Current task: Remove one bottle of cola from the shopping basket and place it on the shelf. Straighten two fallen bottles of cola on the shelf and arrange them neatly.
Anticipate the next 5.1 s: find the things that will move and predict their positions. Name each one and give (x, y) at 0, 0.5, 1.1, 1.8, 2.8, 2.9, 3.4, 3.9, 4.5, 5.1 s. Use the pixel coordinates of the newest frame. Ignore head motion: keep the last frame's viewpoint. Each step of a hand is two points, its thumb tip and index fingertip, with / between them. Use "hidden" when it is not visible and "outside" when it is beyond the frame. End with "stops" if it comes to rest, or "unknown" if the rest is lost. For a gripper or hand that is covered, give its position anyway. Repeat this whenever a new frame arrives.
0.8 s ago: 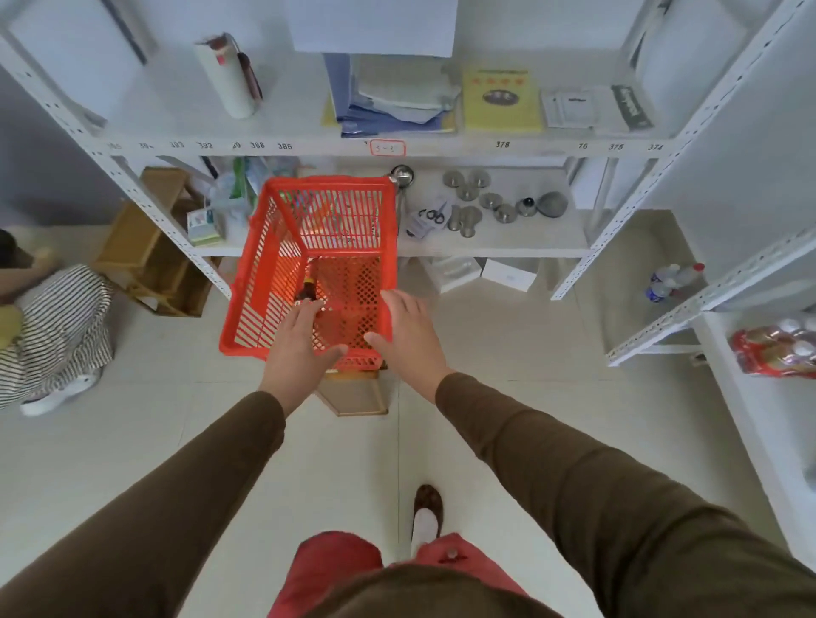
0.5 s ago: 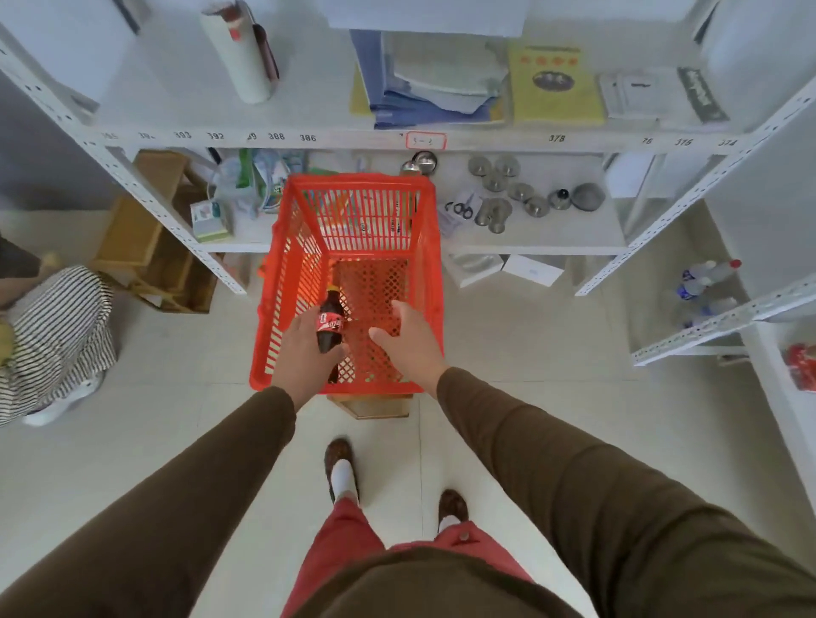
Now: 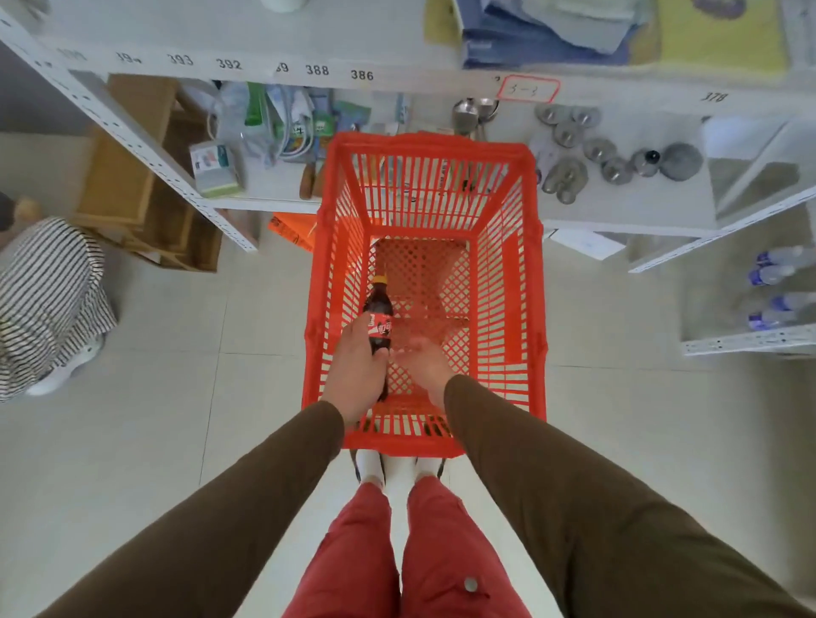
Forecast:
cola bottle with yellow cap: (377, 327) (376, 327) (447, 292) outside hidden hidden hidden outside outside outside
left hand: (381, 346)/(373, 310) (376, 322)/(363, 302) (415, 294)/(399, 273) outside outside outside outside outside unknown
right hand: (391, 353)/(401, 345) (362, 344)/(378, 342) (421, 317)/(447, 301) outside unknown

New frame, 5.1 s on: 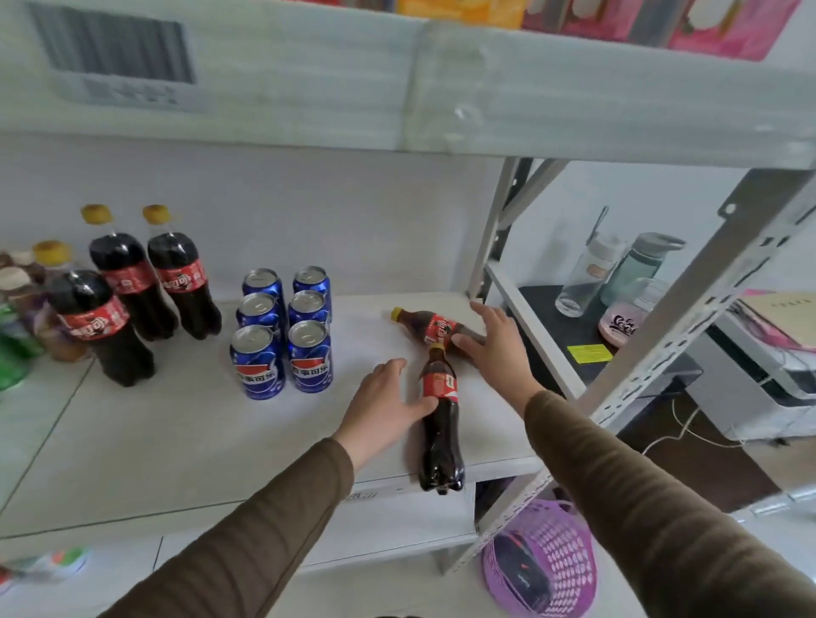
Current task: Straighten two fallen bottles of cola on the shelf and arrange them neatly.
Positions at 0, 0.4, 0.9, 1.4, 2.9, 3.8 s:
cola bottle with yellow cap: (440, 414) (448, 416) (395, 400) (139, 393) (81, 368) (88, 363)
cola bottle with yellow cap: (440, 330) (444, 330) (425, 304) (221, 319) (180, 309) (179, 306)
left hand: (436, 397)/(403, 360) (477, 402)/(442, 393) (410, 392)/(389, 368) (171, 401)/(156, 366) (109, 413)/(86, 383) (123, 412)/(88, 389)
right hand: (455, 337)/(473, 305) (459, 348)/(468, 322) (427, 341)/(445, 318) (205, 365)/(230, 335) (163, 350)/(187, 314) (164, 345)/(184, 313)

